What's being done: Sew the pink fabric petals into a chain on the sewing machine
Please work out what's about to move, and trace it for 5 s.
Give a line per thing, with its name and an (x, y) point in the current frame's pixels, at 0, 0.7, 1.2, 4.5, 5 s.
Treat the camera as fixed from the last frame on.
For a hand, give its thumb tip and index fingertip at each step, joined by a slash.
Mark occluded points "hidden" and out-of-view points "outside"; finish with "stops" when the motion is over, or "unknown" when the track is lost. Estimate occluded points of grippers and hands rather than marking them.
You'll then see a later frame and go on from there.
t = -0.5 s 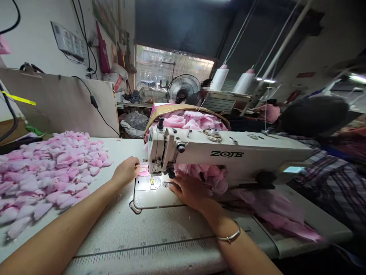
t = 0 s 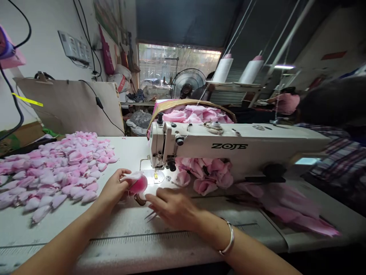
pink fabric petal: (136, 183) (147, 193) (146, 197) (149, 193) (149, 190)
left hand: (134, 181)/(132, 175) (149, 193)/(148, 179) (145, 190)/(140, 194) (150, 191)/(148, 194) unknown
right hand: (155, 204)/(148, 196) (157, 204)/(150, 203) unknown

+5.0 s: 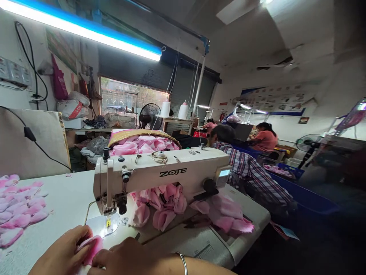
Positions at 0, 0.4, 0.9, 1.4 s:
right hand: outside (101, 268)/(103, 251) (131, 222)/(128, 219) (101, 272)/(94, 271)

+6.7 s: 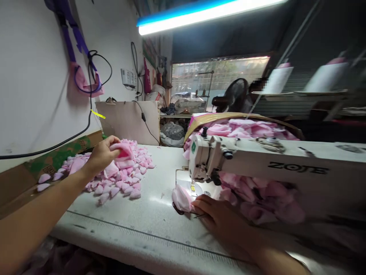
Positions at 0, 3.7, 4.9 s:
pink fabric petal: (182, 199) (191, 200) (190, 201)
pink fabric petal: (122, 150) hidden (181, 199)
right hand: (207, 213)/(194, 207) (210, 219)/(204, 212) (210, 220)/(204, 211)

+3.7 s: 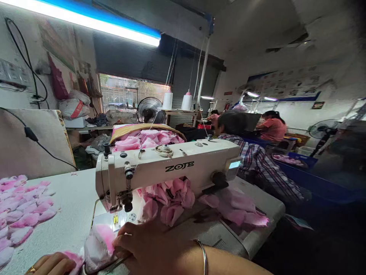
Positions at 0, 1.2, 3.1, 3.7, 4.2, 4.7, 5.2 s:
pink fabric petal: (100, 246) (104, 243) (96, 258) (97, 258) (101, 248) (95, 245) (93, 246)
pink fabric petal: hidden (94, 247) hidden hidden (98, 223) (96, 229) (91, 230)
right hand: (124, 258)/(118, 251) (125, 258)/(119, 249) outside/(96, 266) outside/(102, 265) outside/(104, 268) (121, 273)/(101, 262) (125, 268)/(102, 260)

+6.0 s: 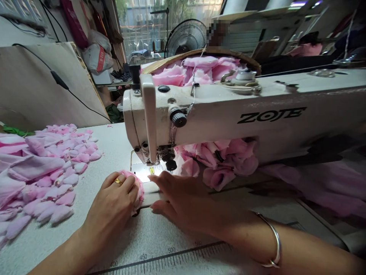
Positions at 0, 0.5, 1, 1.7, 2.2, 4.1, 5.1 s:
pink fabric petal: (136, 192) (136, 194) (135, 193) (140, 172) (139, 168) (146, 177) (144, 176)
pink fabric petal: (132, 181) (132, 182) (129, 180) (136, 167) (135, 165) (145, 173) (141, 172)
left hand: (133, 192)/(136, 191) (138, 195)/(141, 192) (136, 197)/(143, 191) (145, 186)/(155, 180) (147, 184)/(155, 177) (147, 182)/(149, 179) (146, 182)/(149, 182)
right hand: (156, 202)/(150, 183) (166, 189)/(157, 186) (166, 191)/(159, 193) (173, 177)/(169, 181) (176, 172)/(171, 174) (163, 199)/(153, 198) (166, 205)/(155, 206)

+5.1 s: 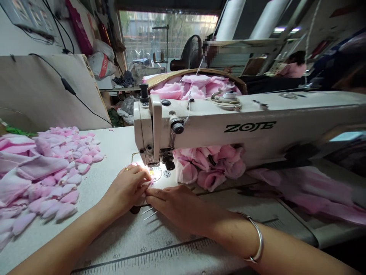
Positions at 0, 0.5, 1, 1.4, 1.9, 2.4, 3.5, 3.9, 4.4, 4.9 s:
pink fabric petal: (144, 177) (136, 171) (140, 175) (140, 175) (140, 175) (140, 175) (138, 168) (136, 166) (137, 167) (140, 171)
pink fabric petal: (142, 173) (134, 168) (140, 170) (140, 170) (140, 170) (140, 170) (136, 165) (134, 163) (136, 164) (139, 167)
small pink fabric bud: hidden hidden (65, 209) (65, 207) (120, 201) (144, 194) (153, 188) (160, 182) (159, 179) (153, 180)
metal thread snips: (150, 214) (153, 213) (158, 216) (157, 216) hidden hidden hidden hidden hidden hidden
left hand: (146, 183)/(149, 183) (149, 190)/(155, 189) (67, 199)/(73, 196) (64, 214)/(73, 209) (125, 199)/(120, 200) (147, 199)/(143, 192) (146, 182)/(148, 180) (148, 182)/(146, 183) (148, 180)/(147, 180) (149, 181)/(149, 179)
right hand: (165, 203)/(154, 204) (168, 202)/(158, 207) (168, 209)/(152, 211) (163, 210)/(151, 213) (160, 202)/(143, 191) (169, 197)/(154, 191) (169, 187)/(165, 191) (172, 182)/(173, 186) (171, 180)/(173, 185) (161, 178)/(169, 184)

